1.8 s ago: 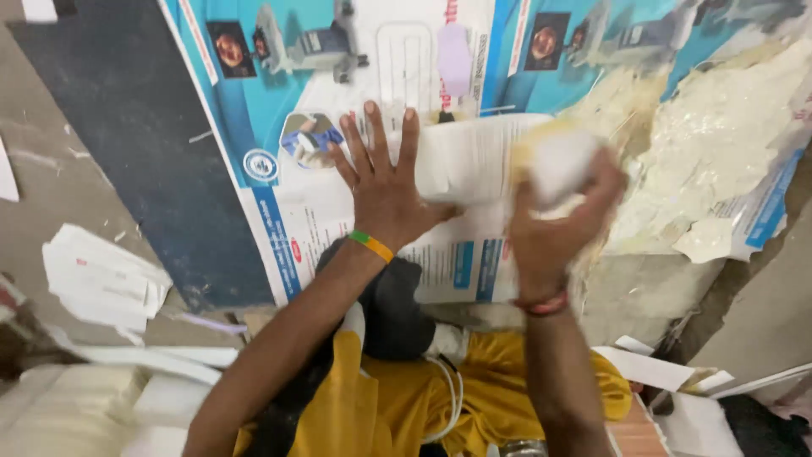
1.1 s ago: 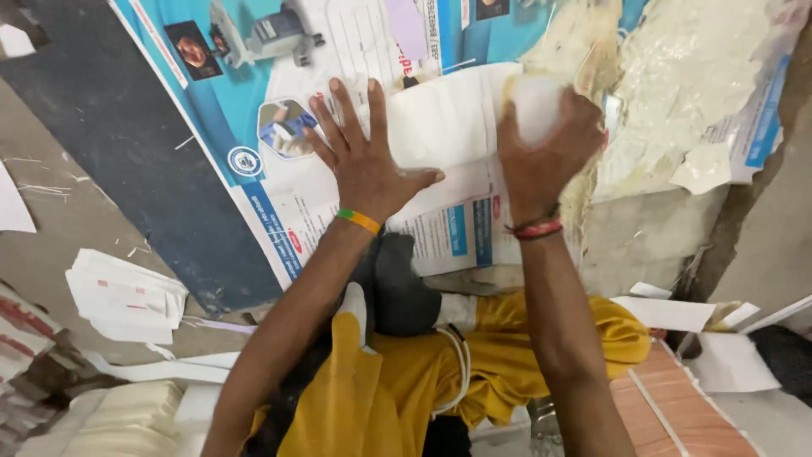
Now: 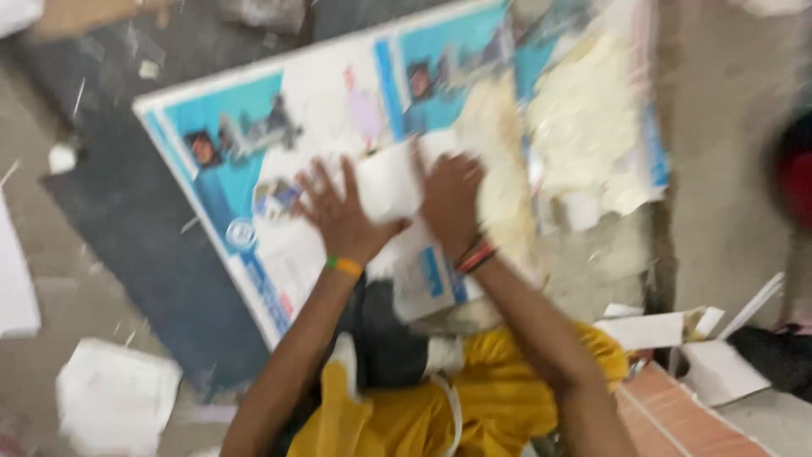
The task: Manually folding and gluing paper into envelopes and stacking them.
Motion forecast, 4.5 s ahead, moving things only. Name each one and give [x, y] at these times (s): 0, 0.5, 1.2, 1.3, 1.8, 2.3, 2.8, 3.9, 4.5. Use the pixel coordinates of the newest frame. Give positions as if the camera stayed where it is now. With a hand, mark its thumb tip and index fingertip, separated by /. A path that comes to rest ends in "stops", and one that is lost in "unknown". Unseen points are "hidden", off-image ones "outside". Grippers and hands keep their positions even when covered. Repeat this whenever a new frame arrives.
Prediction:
stack of white envelope blanks: [421, 165] [421, 165] [421, 165] [421, 165] [421, 165] [421, 165] [421, 165] [421, 178] [436, 177]
stack of white envelope blanks: hidden hidden [380, 169] [382, 171] [390, 207] [298, 238] [245, 264] [174, 282] [174, 282]
left hand: [409, 222]/[340, 154] [401, 218]/[339, 151] [357, 203]/[350, 178] [360, 203]/[362, 181] [350, 209]/[350, 184] [304, 264]/[289, 219] [245, 288]/[240, 272] [400, 221]/[403, 194] [399, 202]/[388, 151]
right hand: [433, 182]/[418, 136] [409, 232]/[407, 201] [378, 246]/[372, 228] [385, 244]/[375, 224] [431, 252]/[469, 218] [375, 239]/[381, 240] [306, 268]/[326, 278] [436, 241]/[441, 232] [454, 226]/[468, 208]

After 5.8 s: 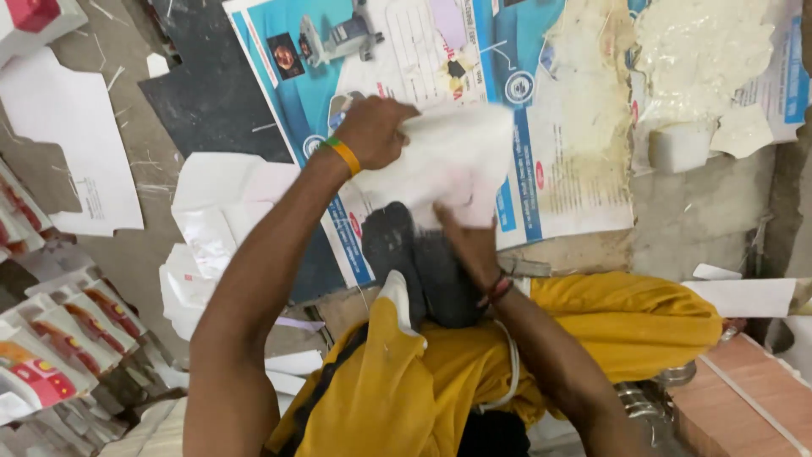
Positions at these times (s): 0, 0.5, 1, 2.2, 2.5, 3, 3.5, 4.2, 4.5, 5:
stack of white envelope blanks: [444, 163] [424, 176] [427, 185] [416, 171] [406, 178] [407, 168] [404, 174] [400, 172] [397, 166] [397, 178]
left hand: [405, 141]/[416, 117] [405, 219]/[424, 202] [402, 216]/[415, 191] [398, 205]/[400, 176] [395, 210]/[398, 185] [403, 207]/[398, 181] [401, 206]/[392, 179] [401, 207]/[388, 183] [402, 203]/[387, 175] [407, 205]/[391, 172]
right hand: [439, 203]/[468, 182] [481, 185]/[476, 191] [483, 200]/[489, 174] [482, 166]/[495, 154] [466, 194]/[463, 166] [464, 170]/[481, 144] [475, 164]/[472, 152] [454, 190]/[455, 159] [461, 160]/[474, 136] [444, 202]/[448, 198]

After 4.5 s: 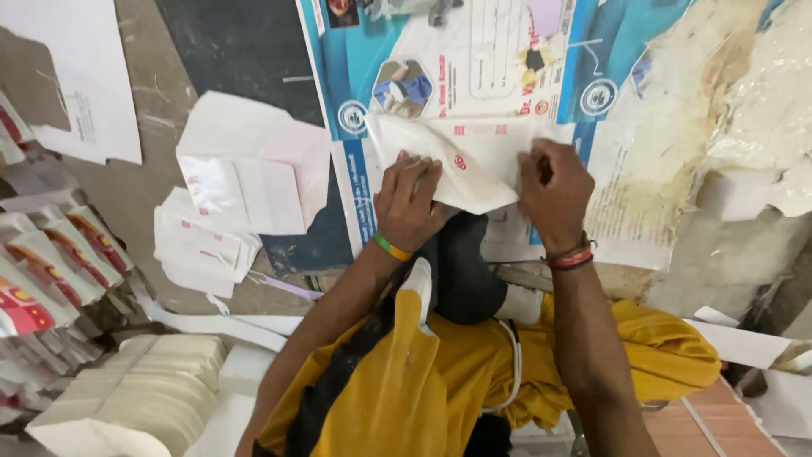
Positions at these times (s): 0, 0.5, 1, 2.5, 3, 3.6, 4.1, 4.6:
stack of white envelope blanks: [459, 155] [460, 172] [452, 157] [438, 148] [440, 160] [430, 161] [436, 159] [427, 158]
left hand: [447, 192]/[439, 159] [452, 196]/[444, 157] [418, 174]/[432, 156] [403, 189]/[406, 159] [400, 204]/[401, 180] [400, 199]/[402, 175] [401, 198]/[402, 170] [395, 192]/[400, 171]
right hand: [521, 154]/[545, 129] [495, 200]/[501, 196] [516, 138]/[532, 108] [488, 167]/[504, 123] [494, 172]/[515, 150] [486, 178]/[484, 145] [482, 176]/[496, 137] [470, 165]/[499, 131]

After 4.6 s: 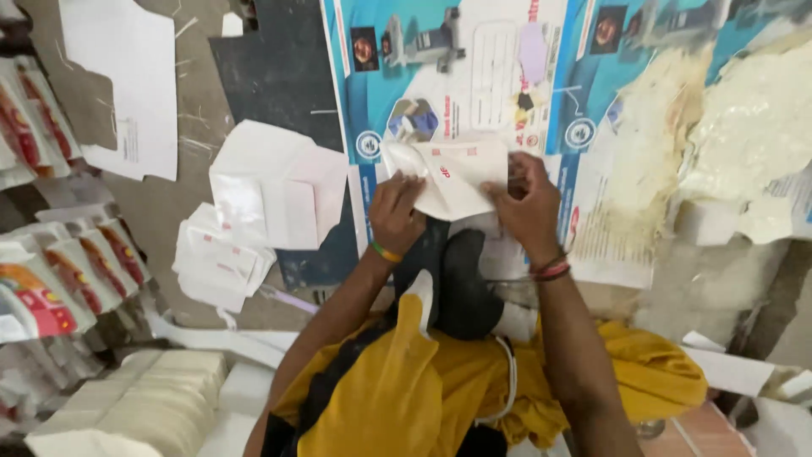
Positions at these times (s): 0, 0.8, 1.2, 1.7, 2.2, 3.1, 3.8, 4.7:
left hand: [417, 203]/[424, 184] [408, 185]/[421, 167] [405, 202]/[415, 181] [406, 181]/[417, 162] [406, 186]/[416, 170] [411, 188]/[414, 163] [421, 188]/[429, 180] [411, 198]/[418, 182]
right hand: [486, 184]/[512, 156] [479, 190]/[493, 165] [493, 185]/[503, 173] [491, 170]/[495, 158] [471, 189]/[488, 156] [479, 195]/[473, 181] [497, 180]/[500, 176] [478, 190]/[496, 130]

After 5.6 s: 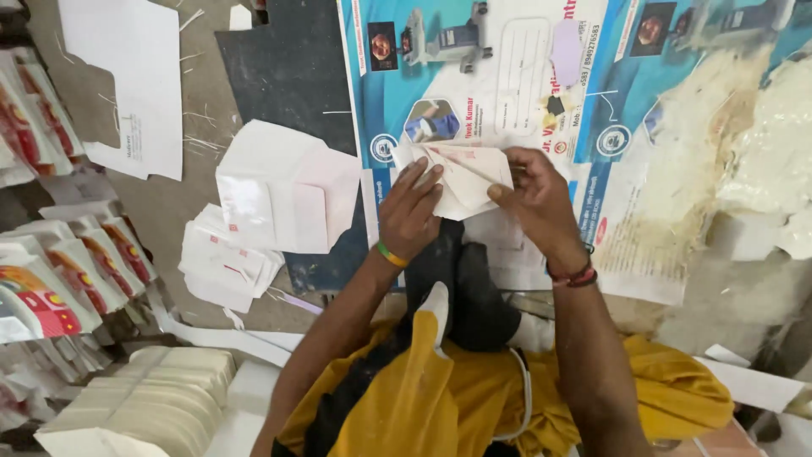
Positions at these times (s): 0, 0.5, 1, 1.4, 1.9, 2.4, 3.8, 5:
stack of white envelope blanks: [457, 175] [450, 151] [450, 164] [452, 167] [454, 162] [453, 154] [449, 170] [498, 190]
left hand: [422, 186]/[433, 174] [410, 196]/[423, 170] [414, 209]/[421, 185] [416, 188]/[417, 169] [415, 192]/[418, 175] [418, 183]/[420, 168] [425, 201]/[403, 174] [473, 172]/[475, 118]
right hand: [491, 187]/[498, 157] [506, 164]/[501, 140] [478, 185]/[502, 135] [473, 195]/[485, 155] [471, 188]/[486, 142] [474, 177]/[488, 139] [462, 187]/[498, 136] [528, 240]/[520, 227]

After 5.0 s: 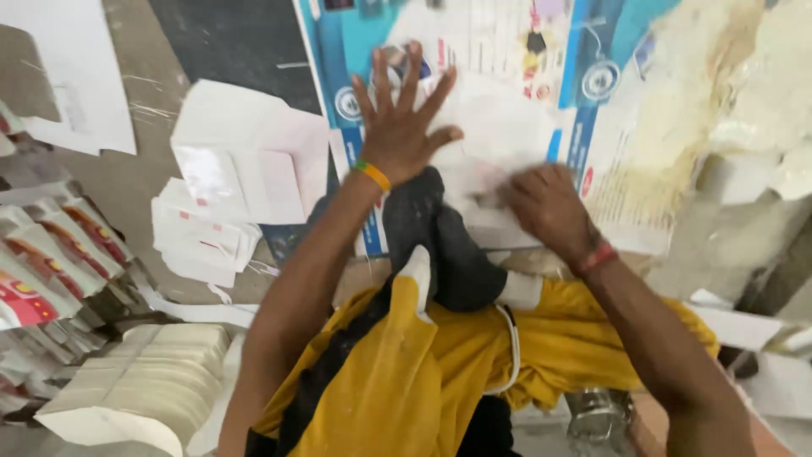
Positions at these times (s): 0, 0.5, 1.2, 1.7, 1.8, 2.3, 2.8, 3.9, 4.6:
stack of white envelope blanks: [250, 155] [250, 155] [250, 155] [250, 155] [250, 155] [234, 166] [444, 142] [467, 138] [469, 143]
left hand: [454, 135]/[449, 74] [471, 160]/[451, 73] [502, 167]/[501, 77] [340, 159]/[290, 132] [256, 189]/[228, 175] [236, 198]/[211, 181] [336, 111]/[359, 91] [413, 161]/[426, 145] [415, 164]/[418, 149]
right hand: [514, 203]/[504, 190] [520, 189]/[519, 180] [703, 227]/[695, 120] [444, 177]/[451, 158] [376, 202]/[380, 180] [276, 198]/[282, 184] [444, 183]/[456, 161] [499, 148]/[505, 129] [500, 164]/[528, 94]

